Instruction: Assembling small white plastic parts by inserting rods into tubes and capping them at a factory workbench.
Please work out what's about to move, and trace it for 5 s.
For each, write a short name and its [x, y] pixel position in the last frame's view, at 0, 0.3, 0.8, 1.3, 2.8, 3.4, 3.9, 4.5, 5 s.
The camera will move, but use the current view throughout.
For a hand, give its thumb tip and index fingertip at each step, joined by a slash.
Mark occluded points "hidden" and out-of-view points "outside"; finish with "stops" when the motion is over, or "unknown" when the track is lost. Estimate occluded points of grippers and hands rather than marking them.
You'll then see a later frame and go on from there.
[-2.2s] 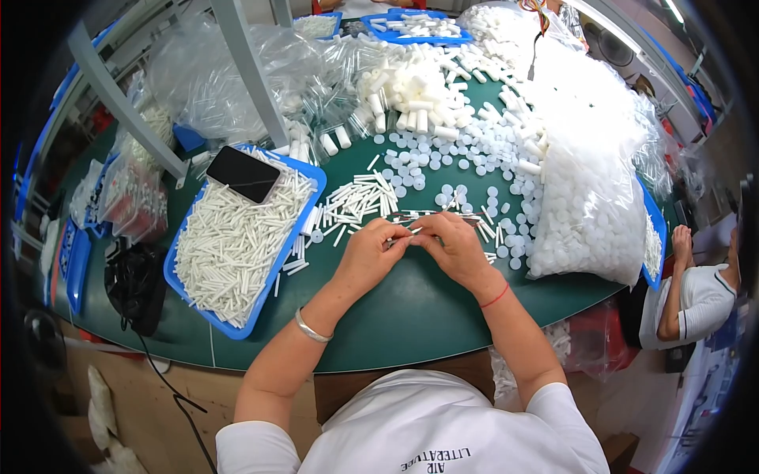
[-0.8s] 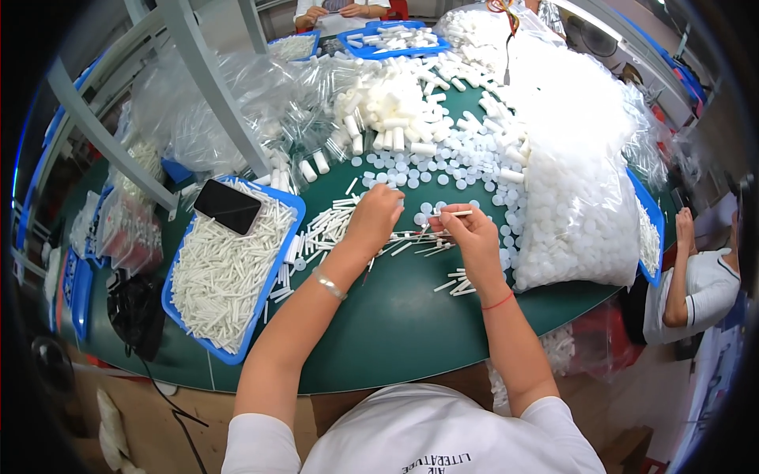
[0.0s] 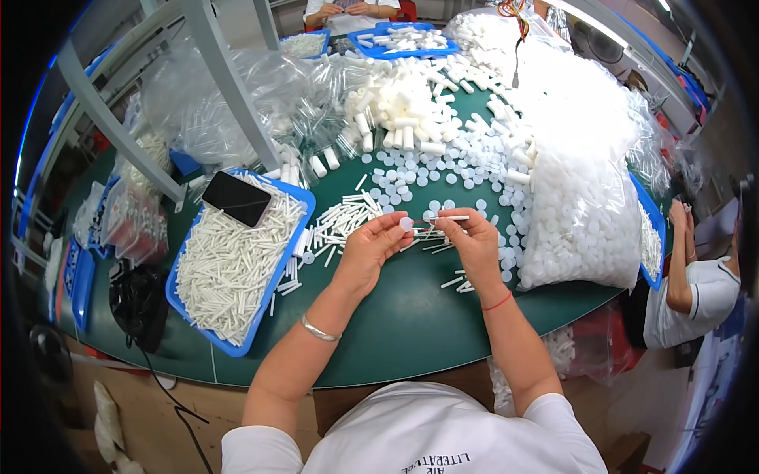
thin white rod with wire leads: [454, 218] [452, 220] [451, 221] [438, 229] [458, 210] [458, 205] [419, 231] hidden hidden
round translucent cap: [407, 224] [405, 224] [408, 226] [413, 233] [444, 223] hidden hidden hidden hidden
white foam cylinder: hidden hidden hidden hidden hidden [422, 202] [401, 244] [399, 253] [410, 248]
left hand: [401, 227]/[404, 217] [400, 228]/[401, 217] [401, 230]/[403, 219] [406, 235]/[408, 227] [386, 154]/[382, 146] [426, 206]/[429, 198] [411, 254]/[406, 237] [395, 253]/[391, 235] [395, 255]/[394, 235]
right hand: [442, 222]/[441, 215] [440, 223]/[438, 217] [440, 225]/[438, 217] [425, 234]/[422, 230] [454, 215]/[442, 216] [454, 214]/[450, 203] [417, 238]/[417, 231] [424, 249]/[415, 241] [414, 260]/[414, 244]

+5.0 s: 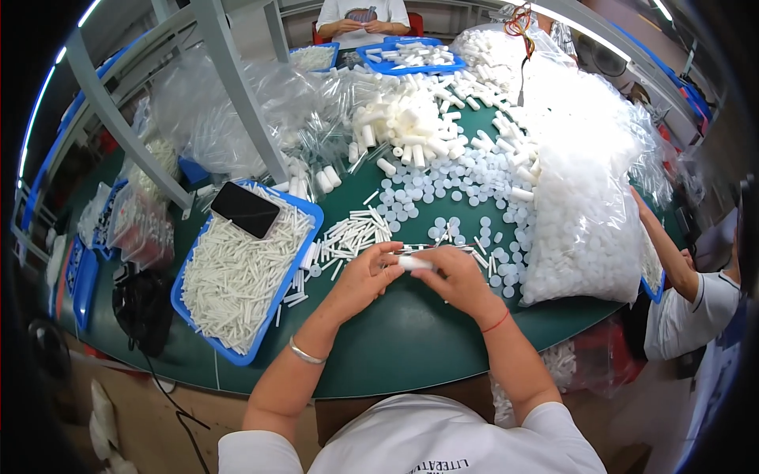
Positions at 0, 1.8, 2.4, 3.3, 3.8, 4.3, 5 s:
white foam cylinder: [415, 263] [409, 285] [400, 280] hidden hidden hidden hidden
left hand: [400, 270]/[399, 250] [407, 266]/[412, 294] [394, 251]/[410, 279] [369, 272]/[372, 259] [367, 268]/[366, 265] [359, 264]/[361, 254] [388, 279]/[389, 274]
right hand: [418, 275]/[418, 259] [412, 280]/[390, 264] [412, 300]/[408, 252] [516, 408]/[537, 391] [468, 266]/[466, 261] [441, 244]/[437, 239] [414, 277]/[409, 272]

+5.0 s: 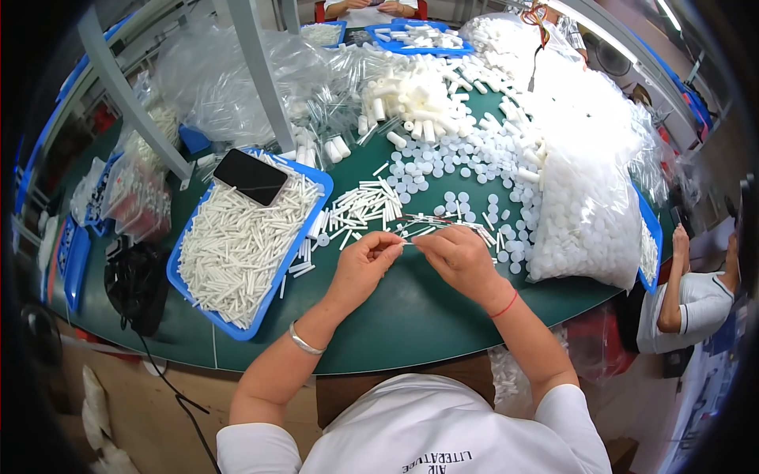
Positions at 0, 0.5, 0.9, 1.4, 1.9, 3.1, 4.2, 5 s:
thin white rod with wire leads: [407, 243] [406, 251] [456, 212] [467, 204] [464, 207] [458, 212] [433, 213] hidden
round translucent cap: hidden hidden hidden [422, 215] [419, 215] [439, 213] hidden hidden
white foam cylinder: hidden hidden hidden hidden hidden hidden [421, 227] [409, 238]
left hand: [399, 249]/[400, 245] [403, 255]/[401, 247] [406, 207]/[407, 195] [417, 214]/[423, 206] [410, 215]/[418, 206] [438, 219]/[434, 210] [419, 231]/[420, 214] [405, 236]/[410, 229]
right hand: [426, 248]/[422, 242] [416, 256]/[404, 228] [453, 218]/[453, 213] [459, 206]/[454, 202] [453, 213]/[450, 207] [449, 214]/[443, 211] [440, 222]/[435, 211] [430, 237]/[430, 231]

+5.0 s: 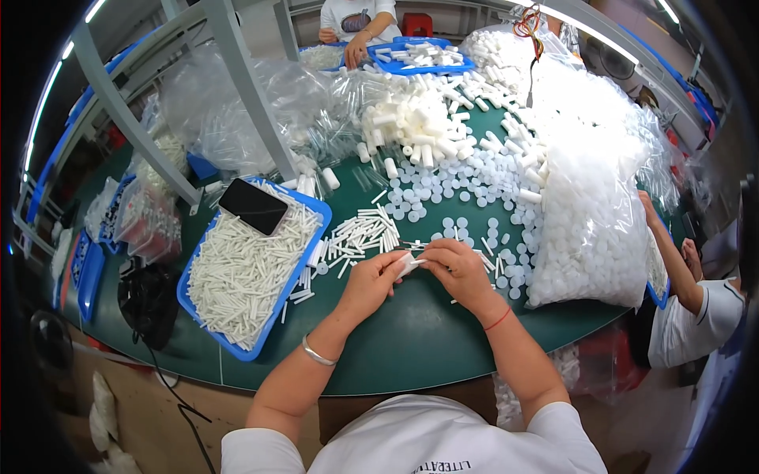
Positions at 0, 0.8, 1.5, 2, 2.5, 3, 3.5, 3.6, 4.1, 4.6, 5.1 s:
white foam cylinder: [407, 265] [419, 260] [424, 249] [405, 274] [409, 283] [410, 285] [413, 289] [416, 289] [497, 397] [488, 387] [484, 385]
clear plastic tube: hidden hidden [403, 248] [403, 274] [409, 283] [410, 285] [413, 289] [416, 289] [495, 395] [486, 386] [483, 383]
left hand: [402, 264]/[408, 256] [372, 179]/[360, 168] [410, 259]/[409, 241] [420, 273]/[407, 282] [409, 261]/[416, 283] [408, 267]/[415, 290] [410, 261]/[422, 288] [411, 263]/[425, 291] [484, 387]/[501, 385] [476, 378]/[490, 376] [471, 374]/[485, 371]
right hand: [427, 265]/[426, 258] [420, 270]/[427, 254] [430, 256]/[429, 238] [414, 288]/[412, 251] [418, 273]/[400, 259] [421, 272]/[394, 263] [427, 267]/[400, 252] [433, 263]/[408, 252] [488, 404]/[487, 393] [481, 388]/[488, 380] [477, 385]/[479, 383]

